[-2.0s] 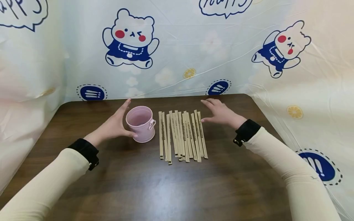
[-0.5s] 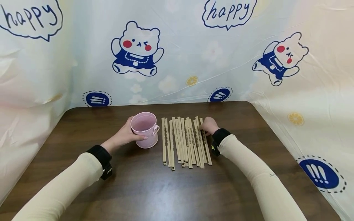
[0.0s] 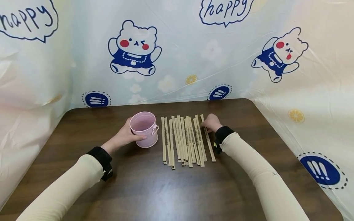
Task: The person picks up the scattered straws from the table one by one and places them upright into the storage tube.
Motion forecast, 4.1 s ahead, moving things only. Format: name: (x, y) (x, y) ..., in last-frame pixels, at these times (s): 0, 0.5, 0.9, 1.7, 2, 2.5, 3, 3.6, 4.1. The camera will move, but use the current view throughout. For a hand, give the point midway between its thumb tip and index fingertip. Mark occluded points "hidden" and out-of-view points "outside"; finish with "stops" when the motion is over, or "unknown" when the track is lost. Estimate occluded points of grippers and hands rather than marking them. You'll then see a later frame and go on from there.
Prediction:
paper-wrapped straw: (208, 138) (211, 126) (212, 109) (213, 78) (209, 71) (191, 68) (173, 70) (151, 81) (143, 97)
right hand: (199, 125) (206, 113) (207, 94) (210, 63) (205, 56) (187, 53) (167, 55) (142, 68) (134, 83)

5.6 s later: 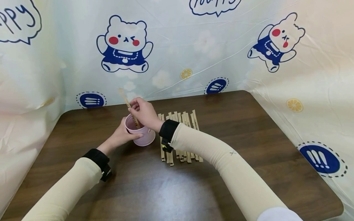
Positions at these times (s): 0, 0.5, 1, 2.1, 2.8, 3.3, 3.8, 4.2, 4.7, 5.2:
paper-wrapped straw: (197, 131) (197, 131) (197, 131) (198, 134) (201, 128) (200, 110) (196, 88) (184, 76) (158, 74) (146, 76)
right hand: (124, 106) (150, 85) (180, 92) (193, 122) (195, 118) (194, 98) (191, 78) (178, 68) (152, 66) (139, 69)

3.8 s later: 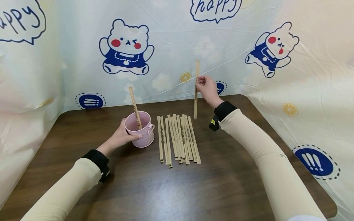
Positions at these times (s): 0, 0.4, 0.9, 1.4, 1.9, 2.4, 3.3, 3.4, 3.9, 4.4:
paper-wrapped straw: (196, 90) (185, 79) (160, 76) (148, 78) (142, 93) (145, 104) (138, 109) stops
right hand: (191, 81) (179, 71) (154, 68) (141, 71) (136, 85) (139, 99) (139, 105) (140, 104) (152, 100) (170, 101)

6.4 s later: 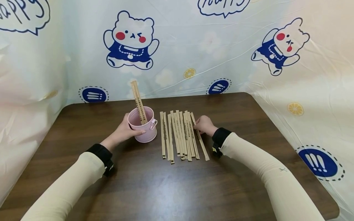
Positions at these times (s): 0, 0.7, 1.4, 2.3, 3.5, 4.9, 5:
paper-wrapped straw: (200, 136) (202, 119) (198, 86) (169, 72) (148, 96) (143, 103) (143, 103)
right hand: (191, 128) (194, 107) (192, 76) (163, 63) (142, 92) (147, 98) (151, 96)

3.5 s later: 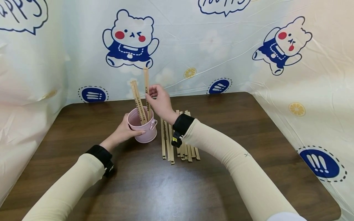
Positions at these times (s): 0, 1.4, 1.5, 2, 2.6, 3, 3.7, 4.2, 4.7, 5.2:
paper-wrapped straw: (148, 96) (143, 104) stops
paper-wrapped straw: (194, 135) (194, 135) (194, 135) (194, 135) (194, 135) (194, 135) (194, 135) (196, 134) (196, 124) (195, 105)
right hand: (141, 92) (147, 98) (150, 96) (171, 95) (186, 111) (188, 121) (188, 130) (188, 129) (189, 118) (189, 100)

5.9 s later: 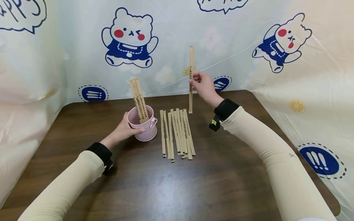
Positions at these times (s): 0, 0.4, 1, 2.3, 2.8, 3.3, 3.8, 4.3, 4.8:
paper-wrapped straw: (191, 80) (182, 72) (157, 69) (142, 99) (142, 100) (147, 101) stops
right hand: (185, 78) (175, 71) (150, 68) (137, 104) (138, 106) (143, 105) (156, 100) (183, 113) (185, 123)

